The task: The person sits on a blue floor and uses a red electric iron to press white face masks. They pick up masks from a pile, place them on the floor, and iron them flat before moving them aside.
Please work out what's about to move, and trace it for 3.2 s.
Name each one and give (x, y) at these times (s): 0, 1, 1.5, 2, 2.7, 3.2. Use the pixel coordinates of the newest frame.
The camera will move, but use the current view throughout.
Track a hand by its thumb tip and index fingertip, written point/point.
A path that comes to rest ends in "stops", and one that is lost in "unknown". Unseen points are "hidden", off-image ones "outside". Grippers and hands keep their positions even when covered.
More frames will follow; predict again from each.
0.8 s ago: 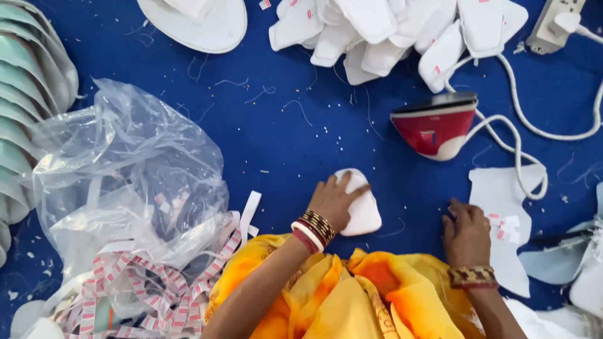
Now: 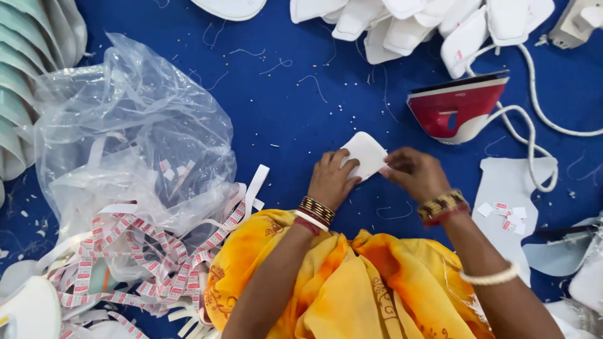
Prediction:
red electric iron: (458, 110) (458, 110) (434, 112) (403, 147) (381, 139) (388, 128)
small red and white label: (385, 162) (368, 150) (368, 150) hidden hidden hidden
left hand: (361, 181)/(357, 163) (362, 177)/(365, 151) (362, 179)/(366, 153) (362, 178)/(364, 153) (358, 182)/(342, 152) (347, 174)/(334, 152)
right hand: (390, 168)/(392, 160) (398, 156)/(410, 144) (430, 114)/(443, 105) (372, 143)/(401, 138) (352, 136)/(378, 132) (370, 129)/(396, 124)

